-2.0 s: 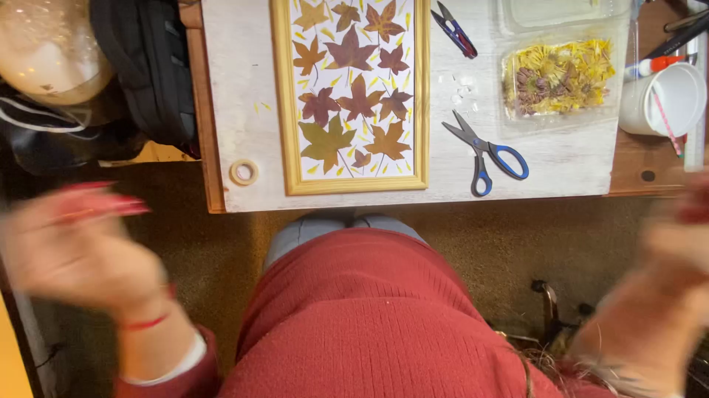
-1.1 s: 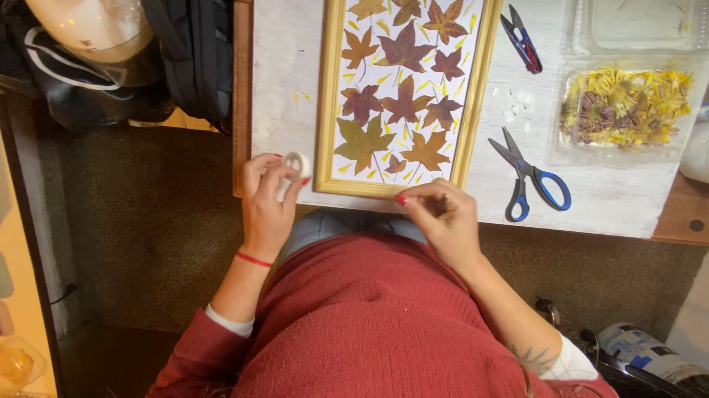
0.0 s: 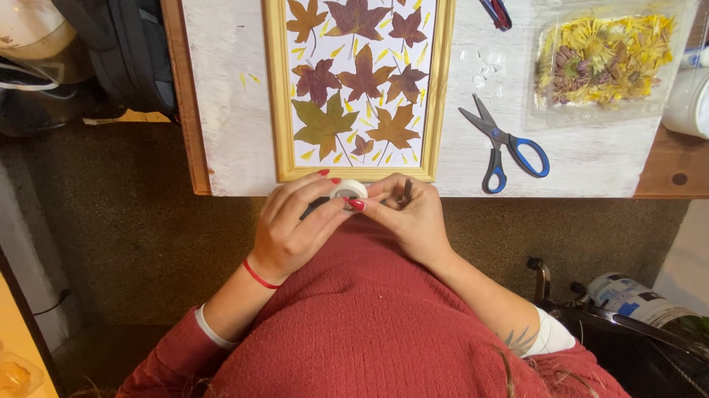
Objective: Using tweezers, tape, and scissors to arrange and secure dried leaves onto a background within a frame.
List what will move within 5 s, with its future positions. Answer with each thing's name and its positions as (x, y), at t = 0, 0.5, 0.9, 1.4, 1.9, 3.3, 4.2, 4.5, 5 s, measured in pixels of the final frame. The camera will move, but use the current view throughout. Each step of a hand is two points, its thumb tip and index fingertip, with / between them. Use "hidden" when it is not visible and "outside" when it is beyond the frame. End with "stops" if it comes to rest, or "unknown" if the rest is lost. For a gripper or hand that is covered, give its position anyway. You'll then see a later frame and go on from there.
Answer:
white tape roll: (349, 196) (358, 214) (356, 214) (298, 203) (282, 207) (344, 191) (346, 192) (346, 183) (341, 177)
metal tweezers: (407, 191) (420, 199) (416, 200) hidden hidden (409, 186) (408, 189) (416, 165) (450, 146)
left hand: (347, 214)/(343, 201) (355, 231)/(351, 219) (353, 233)/(349, 221) (299, 221)/(294, 211) (287, 222)/(279, 211) (346, 206)/(350, 165) (345, 204)/(348, 151) (346, 197)/(357, 158) (341, 189)/(345, 152)
right hand: (363, 203)/(368, 199) (374, 210)/(381, 199) (374, 208)/(380, 207) (360, 192)/(372, 186) (360, 192)/(374, 184) (364, 195)/(363, 172) (365, 195)/(363, 171) (365, 182)/(365, 165) (422, 156)/(431, 123)

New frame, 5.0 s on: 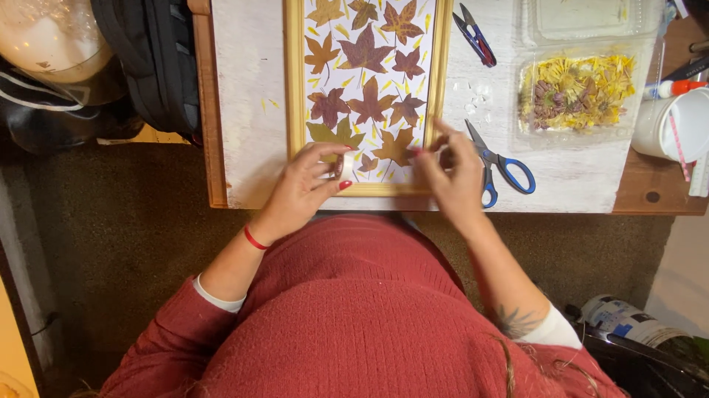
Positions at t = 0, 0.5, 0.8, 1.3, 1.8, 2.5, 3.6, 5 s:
white tape roll: (345, 167) (331, 151) (332, 147) (317, 148) (322, 151) (335, 159) (343, 171) (345, 175)
blue-handled scissors: (490, 158) (490, 158) (492, 156) (496, 154) (516, 153) (417, 154) (408, 160) (409, 162)
metal tweezers: (440, 155) (456, 155) (461, 162) (461, 162) (461, 162) hidden hidden hidden
left hand: (343, 185)/(348, 150) (332, 170)/(332, 136) (330, 168)/(330, 131) (318, 168)/(318, 134) (319, 172)/(319, 136) (334, 178)/(336, 142) (341, 189)/(347, 154) (343, 194)/(348, 157)
right hand: (415, 160)/(423, 130) (464, 171)/(467, 154) (497, 180)/(504, 164) (498, 188)/(518, 152) (523, 185)/(529, 141) (442, 195)/(428, 152) (431, 197)/(412, 158) (428, 202)/(410, 163)

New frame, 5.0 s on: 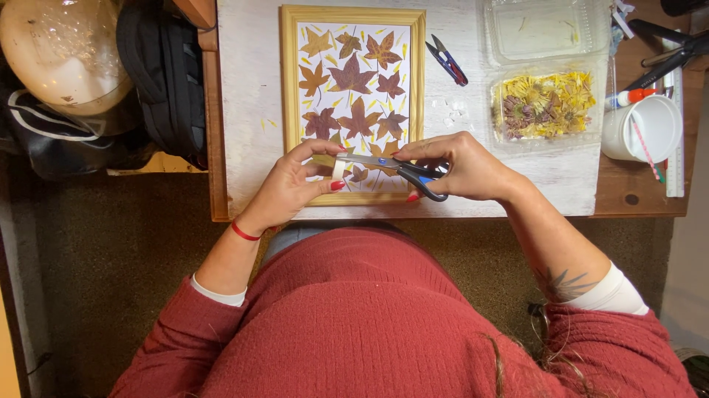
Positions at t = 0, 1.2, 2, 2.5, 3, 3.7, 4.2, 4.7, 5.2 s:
white tape roll: (339, 168) (335, 167) (335, 170) (335, 171) (334, 173) (323, 171) (262, 177) (261, 173) (260, 167)
blue-handled scissors: (399, 166) (387, 166) (387, 166) (387, 165) (383, 167) (368, 166) (471, 179) (462, 167) (487, 171)
small piece of double-sided tape: hidden hidden hidden hidden hidden hidden hidden (293, 148) (316, 153)
left hand: (339, 186)/(341, 152) (335, 185)/(337, 151) (337, 189)/(339, 154) (337, 191)/(338, 155) (335, 191)/(339, 156) (320, 190)/(319, 140) (271, 189)/(266, 156) (274, 163)/(287, 150) (314, 173)/(328, 154)
right hand: (417, 191)/(397, 155) (413, 200)/(393, 158) (417, 189)/(393, 156) (418, 187)/(394, 156) (418, 185)/(392, 157) (412, 220)/(383, 155) (477, 222)/(491, 175) (470, 210)/(482, 171) (458, 186)/(465, 166)

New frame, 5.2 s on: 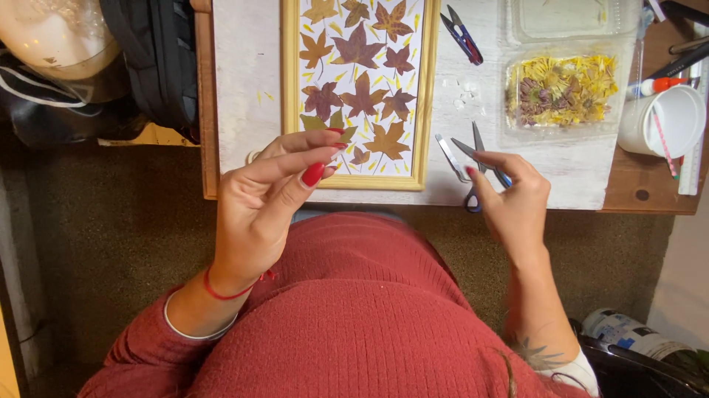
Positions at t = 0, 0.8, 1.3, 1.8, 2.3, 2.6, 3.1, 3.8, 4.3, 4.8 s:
small piece of double-sided tape: (319, 146) (375, 169) (373, 169) (373, 169) (372, 170) (376, 170) (367, 175) (365, 178) (352, 175) hidden
left hand: (315, 173)/(332, 151) (342, 193)/(362, 176) (342, 193)/(362, 176) (342, 196)/(361, 177) (343, 196)/(360, 178) (346, 197)/(364, 180) (342, 194)/(361, 175) (340, 199)/(361, 175) (330, 203)/(346, 184) (336, 207)/(347, 191)
right hand: (469, 179)/(479, 158) (388, 162)/(400, 162) (383, 155)/(398, 161) (380, 163)/(397, 168) (378, 166)/(395, 165) (391, 153)/(399, 165) (389, 152)/(394, 170) (390, 169)/(381, 179) (375, 187)/(385, 192) (385, 188)/(368, 183)

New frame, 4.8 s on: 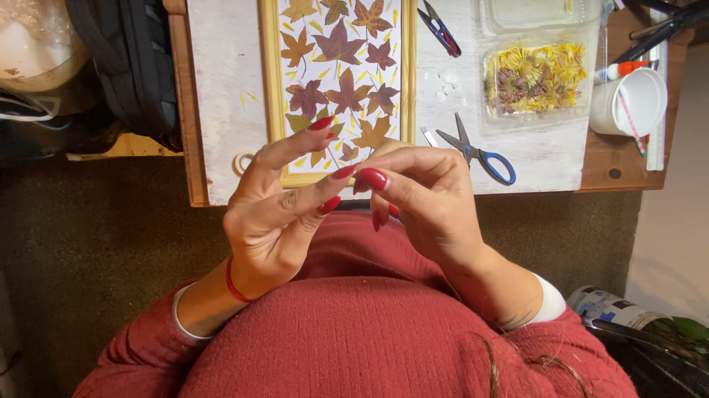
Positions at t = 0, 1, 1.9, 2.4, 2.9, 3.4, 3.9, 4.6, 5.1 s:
metal tweezers: (430, 138) (430, 138) (430, 138) (430, 138) (430, 138) (430, 138) (430, 138) (421, 132) (415, 126)
small piece of double-sided tape: hidden hidden (359, 162) (362, 158) (359, 151) (367, 147) hidden hidden hidden
left hand: (335, 199)/(347, 182) (336, 194)/(351, 177) (322, 174)/(346, 157) (322, 171)/(349, 155) (322, 175)/(351, 156) (322, 174)/(357, 156) (294, 161)/(310, 146) (264, 162)/(266, 142) (290, 184)/(291, 158)
right hand: (382, 177)/(365, 173) (380, 172)/(370, 171) (364, 154)/(383, 153) (369, 148)/(385, 149) (385, 149)/(382, 152) (387, 152)/(381, 159) (452, 101)/(453, 107) (429, 135)/(440, 133) (427, 147)/(436, 141)

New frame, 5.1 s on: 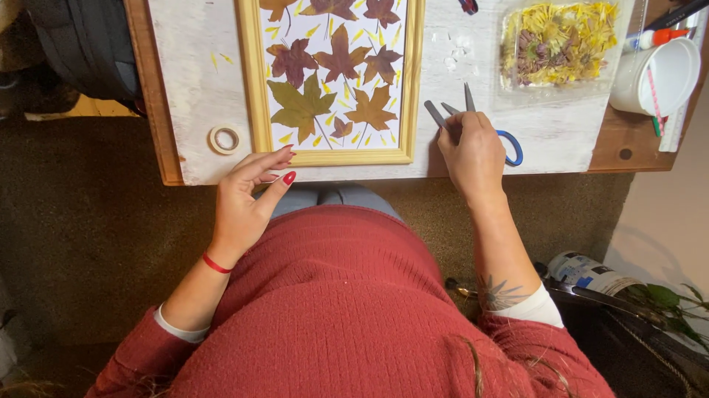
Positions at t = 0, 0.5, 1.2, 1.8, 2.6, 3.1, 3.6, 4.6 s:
metal tweezers: (440, 121) (470, 95) (402, 74) (363, 54) (469, 73) (480, 75) (431, 74) (394, 83)
yellow petal: (330, 119) (330, 119) (330, 119) (330, 119) (420, 112) (429, 110) (433, 90) (433, 90)
left hand: (288, 178)/(289, 148) (299, 179)/(297, 142) (326, 168)/(324, 133) (338, 179)/(337, 131) (337, 175)/(329, 129) (340, 155)/(329, 115) (303, 116)/(339, 110) (303, 119)/(338, 112)
right hand: (443, 130)/(454, 123) (464, 113)/(472, 97) (407, 102)/(408, 102) (360, 94)/(372, 75) (454, 103)/(472, 92) (459, 106)/(480, 92) (415, 108)/(426, 102) (382, 115)/(390, 108)

